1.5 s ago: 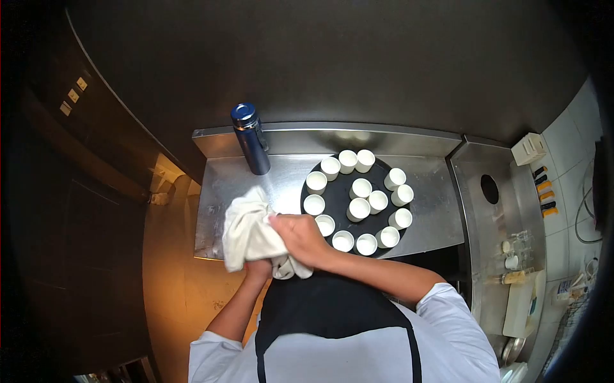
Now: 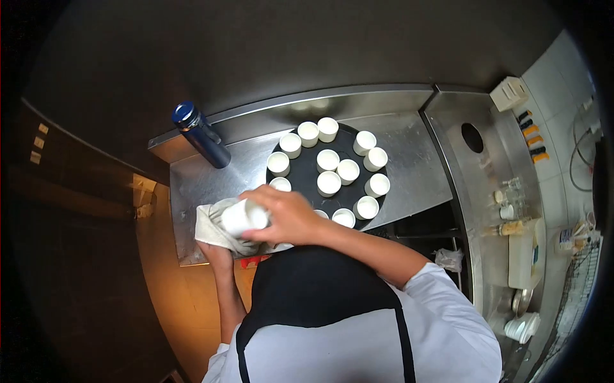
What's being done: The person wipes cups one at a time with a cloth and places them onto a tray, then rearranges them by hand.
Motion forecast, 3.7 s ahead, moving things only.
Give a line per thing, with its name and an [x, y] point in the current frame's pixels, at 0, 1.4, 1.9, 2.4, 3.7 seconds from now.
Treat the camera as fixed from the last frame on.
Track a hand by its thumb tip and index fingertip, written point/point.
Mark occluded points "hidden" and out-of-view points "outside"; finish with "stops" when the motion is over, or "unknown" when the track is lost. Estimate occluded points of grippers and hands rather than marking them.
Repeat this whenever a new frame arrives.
off-white cloth: [219, 228] [210, 202] [195, 176] stops
small white cup: [244, 218] [356, 135] stops
round black tray: [327, 179] [327, 179] [327, 179] [327, 179] [335, 195]
left hand: [215, 219]/[215, 208] [187, 198]/[178, 195] [245, 205]/[252, 208] unknown
right hand: [249, 235]/[244, 197] [368, 140]/[371, 131] [398, 197]/[396, 196] [379, 227]/[375, 237] [366, 241]/[366, 234]

